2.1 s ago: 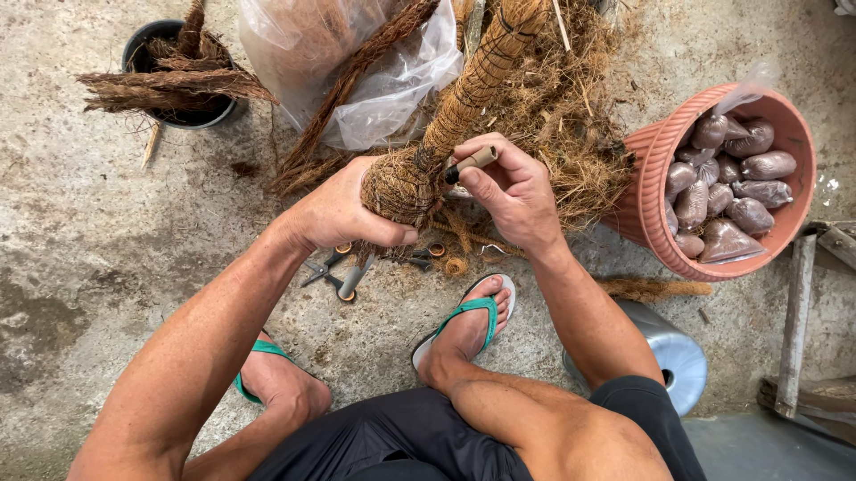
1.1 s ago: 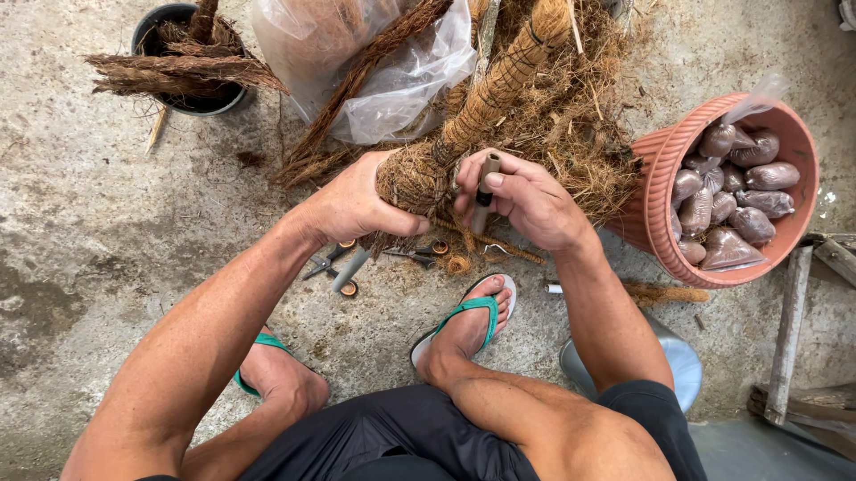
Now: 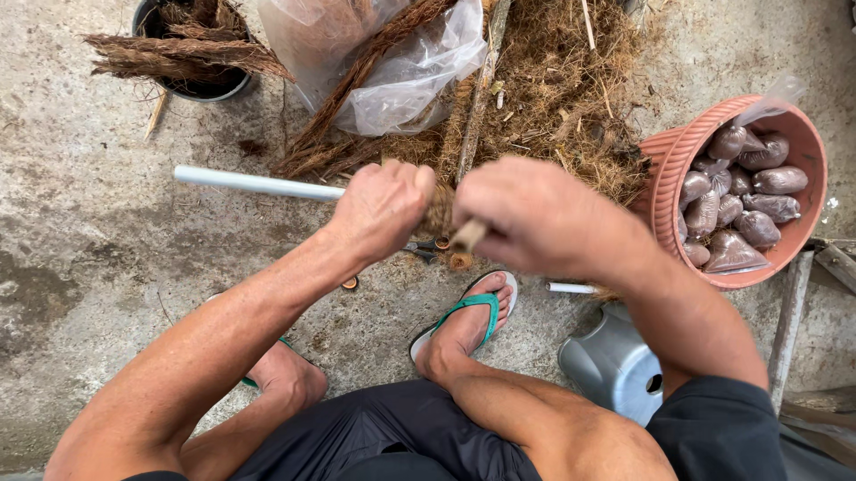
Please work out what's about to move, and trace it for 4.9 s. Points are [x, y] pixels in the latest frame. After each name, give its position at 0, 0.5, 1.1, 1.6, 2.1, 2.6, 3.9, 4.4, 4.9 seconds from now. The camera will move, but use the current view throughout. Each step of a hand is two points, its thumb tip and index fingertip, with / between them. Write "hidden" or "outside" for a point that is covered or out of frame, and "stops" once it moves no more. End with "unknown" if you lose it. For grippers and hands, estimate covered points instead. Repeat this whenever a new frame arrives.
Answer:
coconut fiber wrapped pole on white pipe: [436, 207] [465, 231] [424, 169] [468, 234] [467, 230] [424, 155] [452, 166] [423, 154] [466, 220]
cardboard spool of black thread: [468, 238] [519, 134] [446, 285] [518, 172] [508, 146] [468, 234] hidden [445, 274] [505, 150]
left hand: [404, 201]/[410, 191] [433, 220]/[464, 178] [386, 190]/[385, 162] [440, 207]/[458, 184] [436, 262]/[467, 186] [417, 199]/[401, 147] [446, 209]/[436, 140] [393, 181]/[381, 142] [429, 222]/[440, 195]
right hand: [465, 252]/[477, 226] [482, 167]/[515, 160] [429, 280]/[458, 278] [472, 184]/[508, 177] [472, 175]/[505, 171] [435, 236]/[452, 245] [455, 197]/[468, 207] [443, 271]/[459, 260] [468, 180]/[510, 165]

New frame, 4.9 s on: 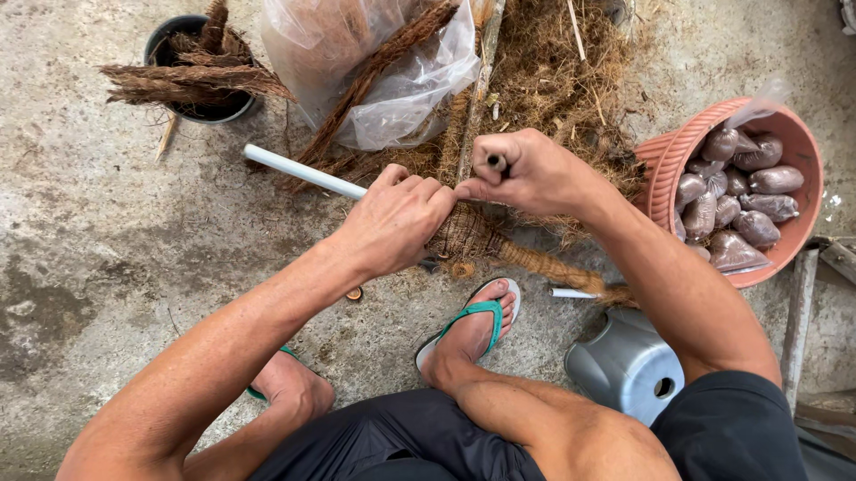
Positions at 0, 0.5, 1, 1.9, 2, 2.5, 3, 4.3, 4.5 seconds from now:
coconut fiber wrapped pole on white pipe: [463, 231] [446, 168] [475, 183] [424, 157] [418, 159] [446, 201] [460, 243] [463, 195] [464, 198]
cardboard spool of black thread: [498, 163] hidden hidden [513, 208] [504, 224] [463, 273] [494, 197] hidden hidden
left hand: [427, 234]/[437, 208] [470, 214]/[444, 130] [480, 240]/[465, 144] [435, 172]/[421, 135] [433, 178]/[412, 134] [443, 235]/[437, 173] [440, 276]/[454, 217] [465, 234]/[454, 150] [476, 230]/[452, 152]
right hand: [463, 193]/[503, 177] [492, 185]/[467, 144] [497, 190]/[481, 146] [478, 207]/[501, 222] [472, 222]/[498, 234] [470, 266]/[478, 253] [460, 225]/[499, 199] [459, 224]/[462, 167] [459, 226]/[461, 167]

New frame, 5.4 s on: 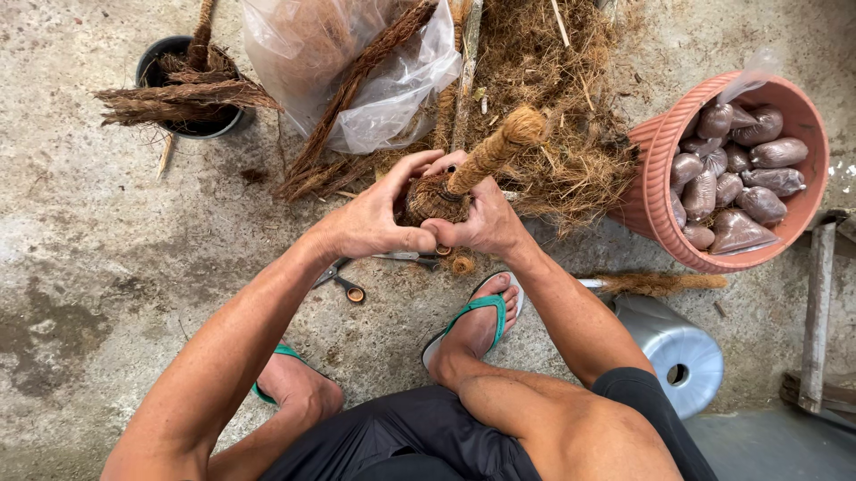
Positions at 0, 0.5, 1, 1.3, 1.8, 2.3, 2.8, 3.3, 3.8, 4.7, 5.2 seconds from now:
coconut fiber wrapped pole on white pipe: [436, 200] [441, 196] [440, 211] [435, 207] [428, 203] [407, 188] [411, 179] [423, 179] [420, 179] [439, 192] [439, 186]
cardboard spool of black thread: hidden hidden [457, 180] [463, 185] [474, 193] [485, 201] [479, 232] [442, 250] [459, 262] [472, 267] [460, 275]
left hand: [436, 245]/[442, 151] [442, 218]/[449, 148] [450, 284]/[441, 145] [454, 260]/[436, 138] [442, 243]/[440, 136] [427, 221]/[419, 161] [432, 215]/[416, 157] [453, 206]/[415, 146] [452, 230]/[424, 137] [450, 227]/[447, 168] [457, 224]/[447, 163]
right hand: [430, 232]/[432, 176] [436, 227]/[436, 180] [434, 235]/[438, 181] [427, 234]/[427, 178] [497, 198]/[446, 172] [454, 195]/[474, 225] [447, 227]/[476, 254] [419, 243]/[452, 256] [424, 264]/[464, 263] [434, 278]/[481, 267] [430, 278]/[472, 268]

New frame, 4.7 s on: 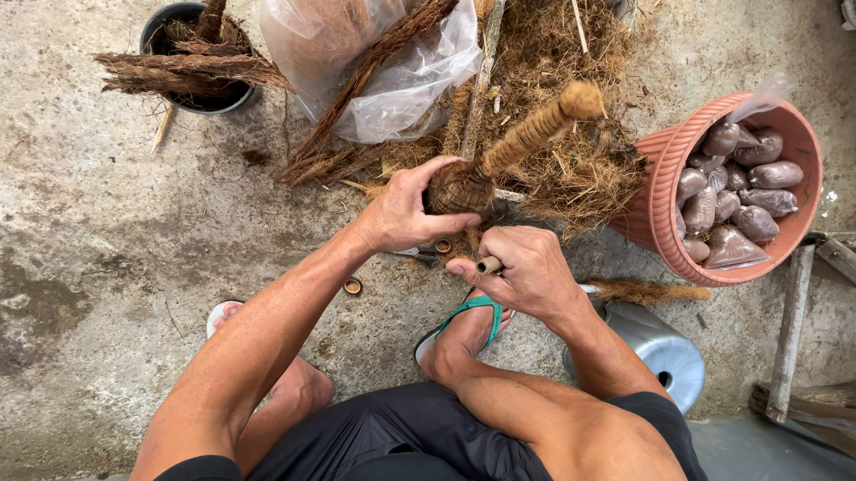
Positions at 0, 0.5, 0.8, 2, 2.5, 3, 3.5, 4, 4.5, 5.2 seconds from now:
coconut fiber wrapped pole on white pipe: [460, 188] [461, 182] [464, 186] [502, 259] [482, 210] [417, 142] [430, 171] [444, 189] [432, 171] [438, 176]
cardboard spool of black thread: [490, 266] [479, 274] [443, 286] [523, 131] [522, 158] [524, 187] [508, 194] [505, 196] [507, 198] [480, 238]
left hand: [470, 225]/[470, 164] [476, 221]/[471, 159] [483, 222]/[471, 158] [482, 293]/[494, 222] [482, 261]/[495, 159] [439, 191]/[438, 153] [441, 214]/[457, 183] [445, 237]/[470, 203] [441, 213]/[443, 189] [431, 213]/[417, 179]
right hand: [451, 274]/[498, 267] [448, 274]/[491, 267] [436, 284]/[474, 281] [486, 169]/[533, 159] [488, 163]/[508, 173] [557, 153]/[519, 172] [546, 162]/[493, 148] [538, 164]/[497, 166] [517, 167]/[497, 182] [455, 250]/[469, 250]

